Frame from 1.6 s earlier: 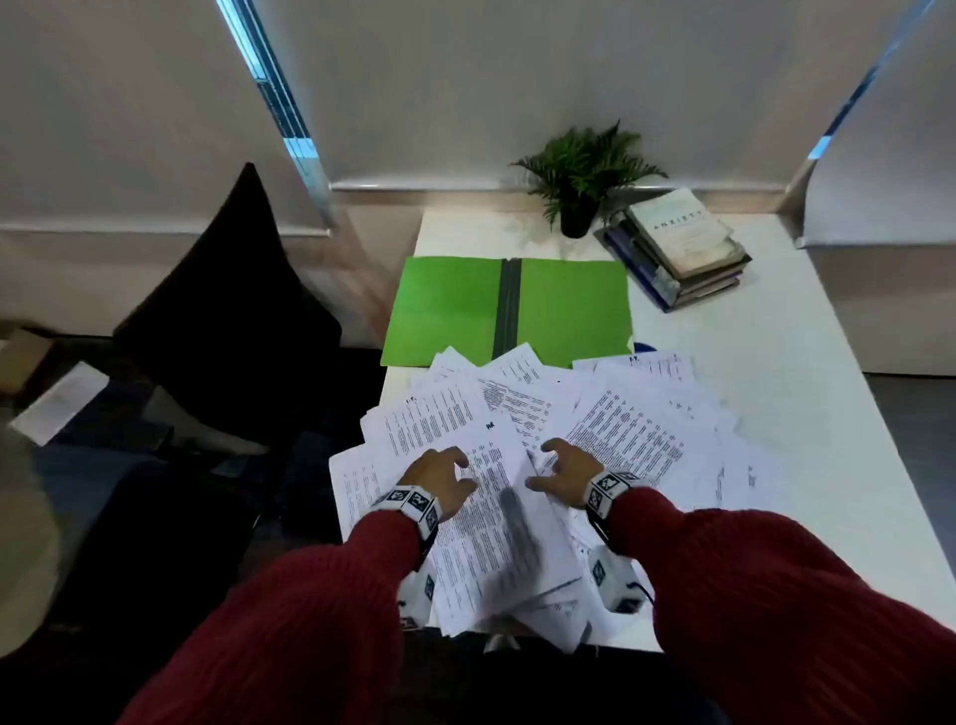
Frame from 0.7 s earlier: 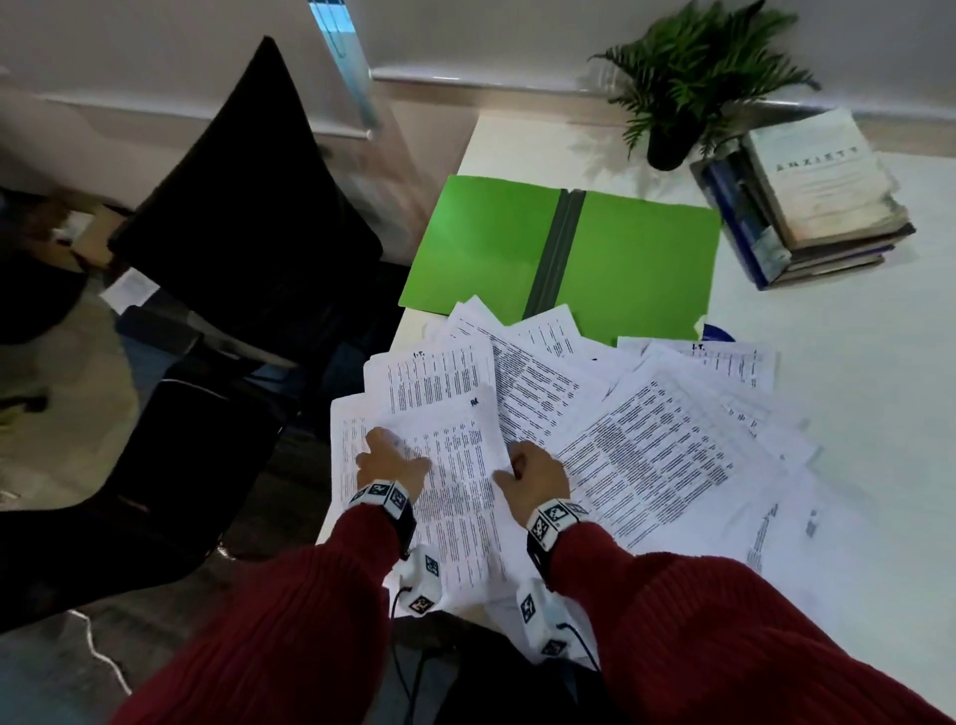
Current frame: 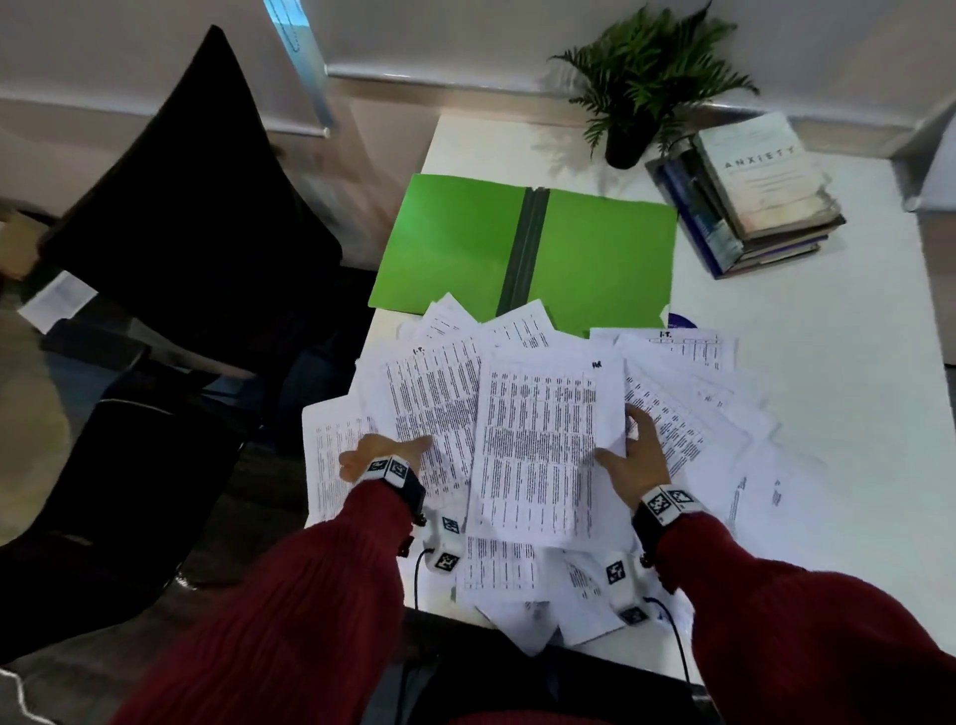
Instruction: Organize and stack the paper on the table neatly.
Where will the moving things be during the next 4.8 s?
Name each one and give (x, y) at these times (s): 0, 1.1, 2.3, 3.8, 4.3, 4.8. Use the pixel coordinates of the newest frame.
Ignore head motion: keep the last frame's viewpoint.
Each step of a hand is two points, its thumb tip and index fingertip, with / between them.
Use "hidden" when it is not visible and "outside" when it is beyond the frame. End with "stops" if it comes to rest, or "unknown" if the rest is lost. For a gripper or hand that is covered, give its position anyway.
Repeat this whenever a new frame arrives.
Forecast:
printed paper sheets: (429, 411) (563, 461) (851, 369) (873, 386) (873, 386) hidden
printed paper sheets: (501, 397) (501, 397) (597, 360) (624, 453) (670, 478) (829, 398)
printed paper sheets: hidden hidden hidden hidden (545, 462) (616, 490)
left hand: (430, 435)/(373, 450) (520, 444)/(510, 446) (511, 397)/(512, 402) (561, 463)/(546, 479) (569, 486)/(529, 503) (577, 472)/(546, 471)
right hand: (598, 457)/(619, 415) (594, 491)/(629, 461) (875, 370)/(893, 352) (770, 473)/(746, 478) (707, 523)/(760, 487) (883, 443)/(905, 401)

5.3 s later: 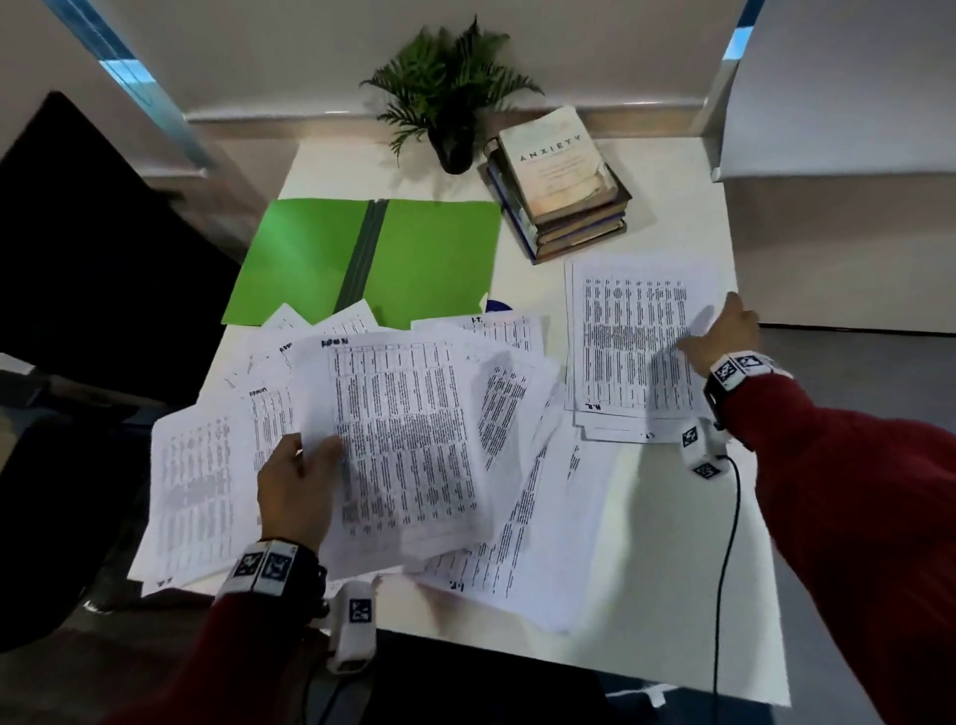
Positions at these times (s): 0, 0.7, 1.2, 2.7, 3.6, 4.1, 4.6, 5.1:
printed paper sheets: (403, 441) (485, 448) (455, 459) hidden hidden hidden hidden hidden
printed paper sheets: hidden (362, 462) (316, 463) (492, 446) (631, 358) stops
printed paper sheets: hidden hidden hidden (380, 432) (388, 391) (538, 460) (506, 467) (438, 467)
printed paper sheets: (329, 329) (329, 329) (329, 329) (329, 329) (341, 367) (348, 388) (353, 388) (297, 336)
left hand: (337, 438)/(331, 454) (352, 468)/(287, 470) (268, 468)/(230, 465) (370, 444)/(324, 433) (341, 428)/(333, 433) (434, 457)/(387, 434) (344, 447)/(296, 452) (229, 381)/(225, 403)
right hand: (682, 342)/(730, 299) (517, 460)/(526, 427) (480, 481)/(500, 442) (531, 461)/(555, 417) (568, 352)/(595, 337) (556, 480)/(580, 450) (528, 486)/(553, 452) (458, 477)/(484, 443)

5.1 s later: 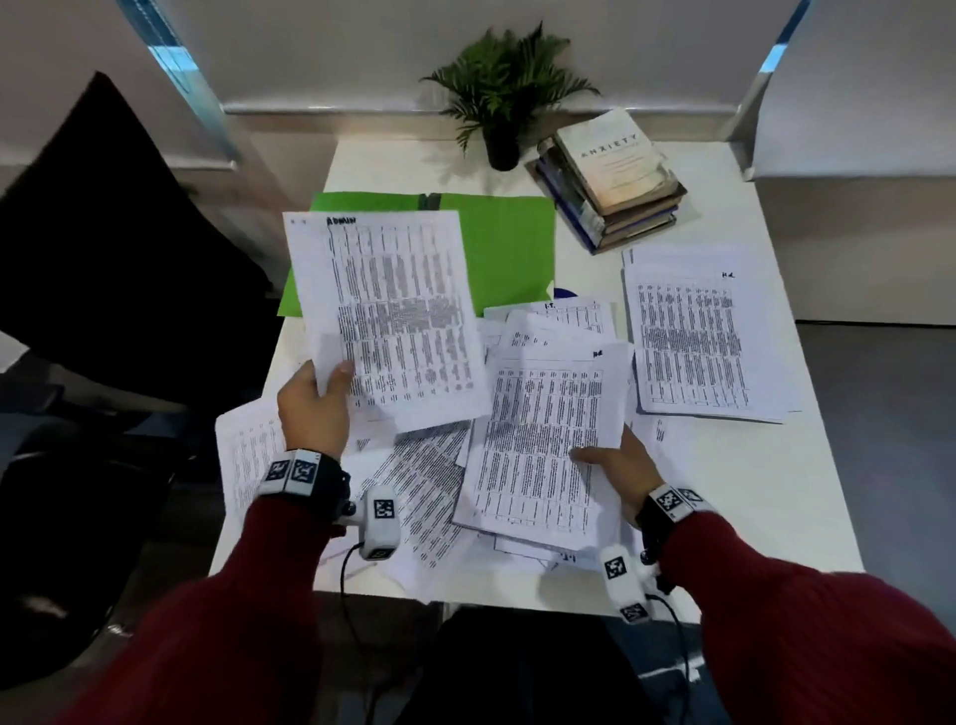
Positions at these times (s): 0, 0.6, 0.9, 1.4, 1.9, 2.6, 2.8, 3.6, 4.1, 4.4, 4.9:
printed paper sheets: (388, 321) (511, 439) (518, 432) (536, 425) hidden hidden hidden hidden hidden hidden hidden
printed paper sheets: (418, 493) (411, 462) (396, 448) (423, 385) (464, 430) (484, 435) (505, 446) hidden hidden hidden hidden
printed paper sheets: (251, 448) (251, 448) (251, 448) (251, 448) (293, 475) (365, 396) (437, 431) (619, 345) (679, 343) (690, 339) (690, 339)
printed paper sheets: hidden hidden hidden (562, 383) (562, 383) (562, 383) (562, 383) (562, 383) (585, 398) (582, 343) (579, 416)
printed paper sheets: hidden hidden hidden hidden hidden hidden hidden (463, 378) (463, 378) (463, 387) (462, 401)
left hand: (347, 362)/(346, 383) (412, 461)/(370, 442) (368, 444)/(353, 452) (373, 407)/(361, 400) (287, 479)/(213, 489) (287, 398)/(283, 400) (389, 415)/(386, 415) (486, 416)/(452, 404) (517, 426)/(484, 423) (498, 403)/(485, 417) (465, 430)/(403, 438)
right hand: (567, 451)/(583, 419) (542, 443)/(584, 425) (552, 438)/(587, 418) (521, 430)/(552, 412) (488, 438)/(525, 401) (501, 406)/(536, 403) (534, 398)/(535, 398) (690, 363)/(705, 320) (746, 331)/(764, 299) (664, 336)/(669, 326) (605, 435)/(618, 430)

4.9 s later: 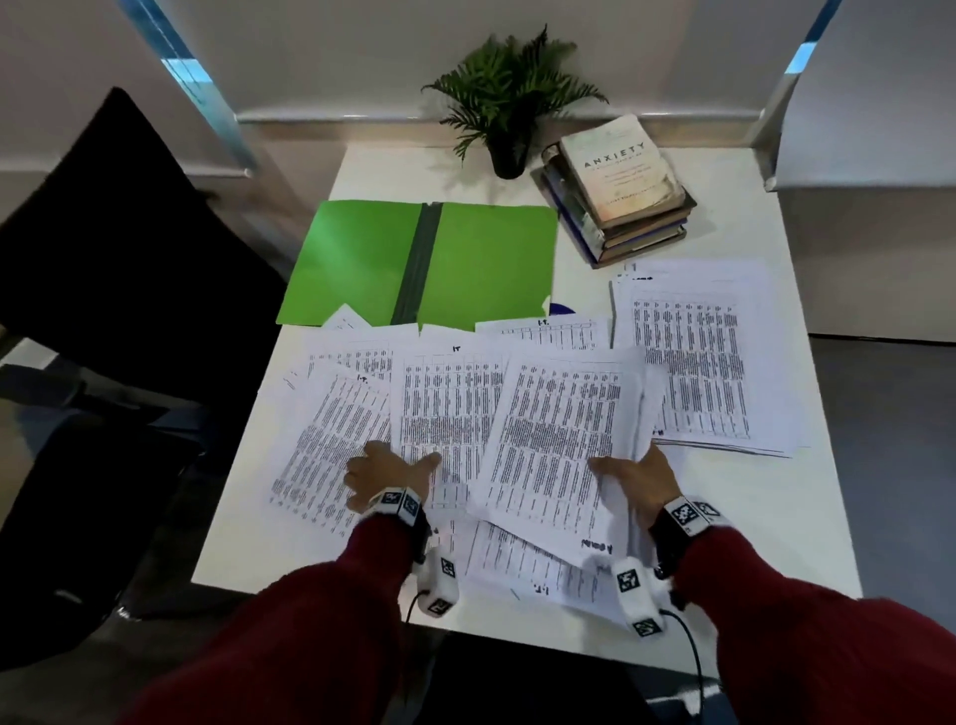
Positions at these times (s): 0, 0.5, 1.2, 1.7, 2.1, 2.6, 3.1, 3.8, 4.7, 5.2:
printed paper sheets: (556, 444) (519, 477) hidden hidden hidden hidden hidden hidden hidden hidden
printed paper sheets: (445, 419) (365, 337) (534, 454) (554, 466) (531, 466) hidden hidden hidden hidden hidden
printed paper sheets: hidden hidden (448, 406) (454, 392) (393, 343) (531, 461) (605, 390) (684, 362) (689, 352) (689, 352)
printed paper sheets: (326, 448) (326, 448) (326, 448) (326, 448) (326, 448) (326, 448) (353, 461) (348, 416) (654, 460) (571, 474)
printed paper sheets: hidden hidden hidden hidden hidden hidden (533, 508) (533, 508) (527, 467) (419, 389)
left hand: (444, 449)/(384, 453) (328, 377)/(324, 378) (426, 448)/(381, 433) (409, 422)/(394, 415) (356, 394)/(340, 391) (477, 500)/(461, 450) (316, 490)/(259, 462) (278, 458)/(268, 468) (509, 481)/(489, 487) (372, 412)/(368, 419)
right hand: (587, 463)/(605, 458) (557, 489)/(573, 467) (573, 456)/(607, 433) (604, 488)/(627, 450) (579, 433)/(605, 431) (558, 464)/(623, 441) (658, 415)/(692, 378) (744, 355)/(792, 313) (698, 478)/(701, 446) (602, 466)/(603, 443)

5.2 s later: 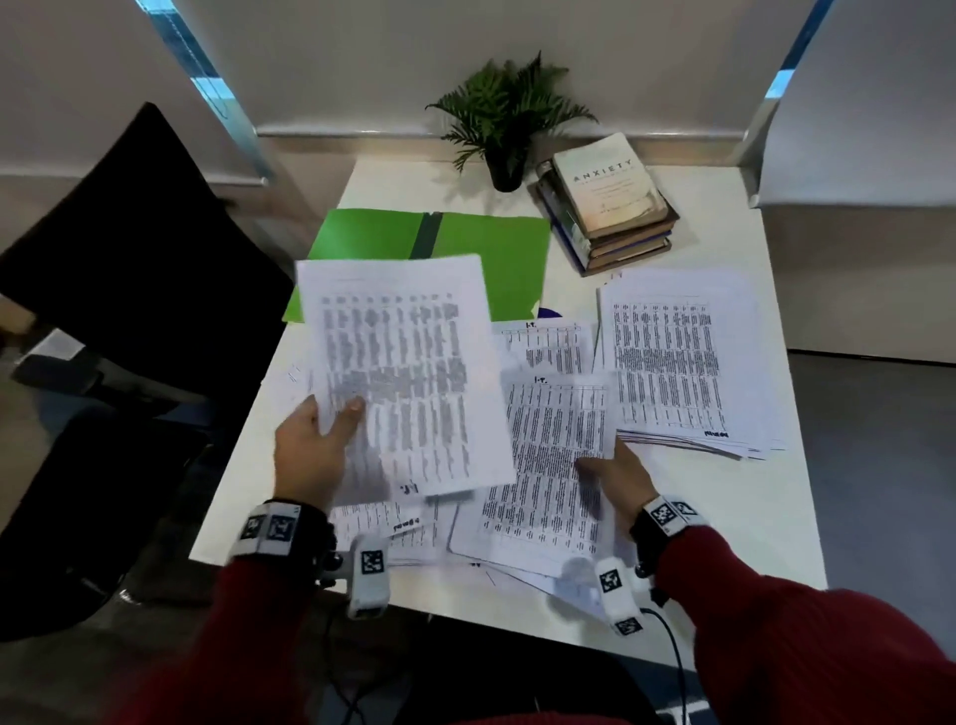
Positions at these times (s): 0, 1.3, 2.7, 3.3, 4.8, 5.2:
printed paper sheets: hidden (411, 405) (486, 461) hidden hidden hidden
printed paper sheets: hidden hidden (288, 390) (481, 467) hidden hidden
printed paper sheets: hidden hidden hidden hidden (488, 435) (521, 460)
printed paper sheets: hidden hidden hidden (374, 432) (374, 432) (396, 459)
left hand: (358, 394)/(355, 402) (334, 418)/(330, 425) (223, 394)/(232, 407) (427, 444)/(420, 447) (444, 456)/(427, 477) (396, 468)/(331, 470)
right hand: (577, 459)/(580, 438) (515, 402)/(554, 410) (519, 462)/(559, 424) (528, 476)/(565, 432) (535, 444)/(556, 415) (552, 470)/(585, 433)

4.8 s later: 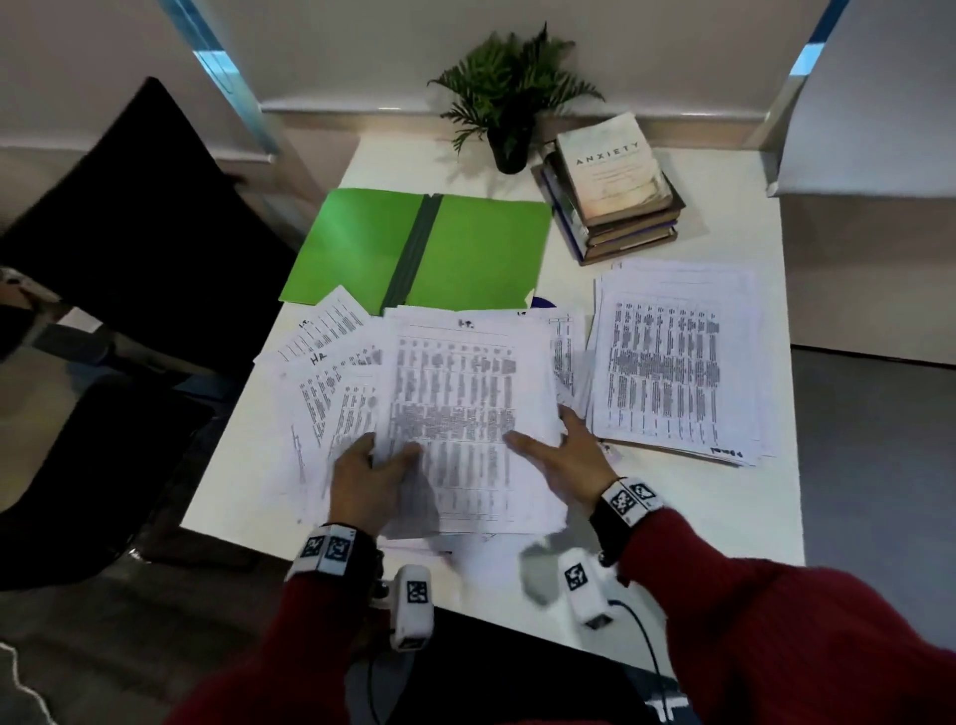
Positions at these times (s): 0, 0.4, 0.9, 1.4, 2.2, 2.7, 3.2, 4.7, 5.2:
printed paper sheets: (463, 426) (502, 452) (485, 450) (529, 461) hidden hidden hidden hidden hidden
printed paper sheets: (356, 419) (379, 445) (331, 388) (428, 429) (612, 372) (652, 368) stops
printed paper sheet marked HR: (326, 389) (326, 389) (326, 389) (326, 389) (356, 404) (346, 406) (503, 437) hidden hidden
printed paper sheet: hidden hidden hidden hidden (494, 470) (494, 470) hidden (442, 444) (458, 453)
printed paper sheet: hidden hidden hidden hidden hidden hidden (330, 423) (322, 408) (304, 385)
left hand: (417, 445)/(399, 465) (377, 453)/(316, 451) (286, 392)/(262, 417) (380, 411)/(367, 400) (370, 453)/(285, 475) (352, 449)/(335, 466) (461, 473)/(451, 461) (329, 445)/(297, 442) (262, 399)/(260, 411)
right hand: (510, 438)/(537, 409) (530, 464)/(568, 429) (519, 466)/(542, 448) (543, 416)/(559, 423) (653, 396)/(675, 365) (695, 378)/(740, 346) (521, 429)/(542, 404) (473, 451)/(499, 436) (509, 466)/(497, 421)

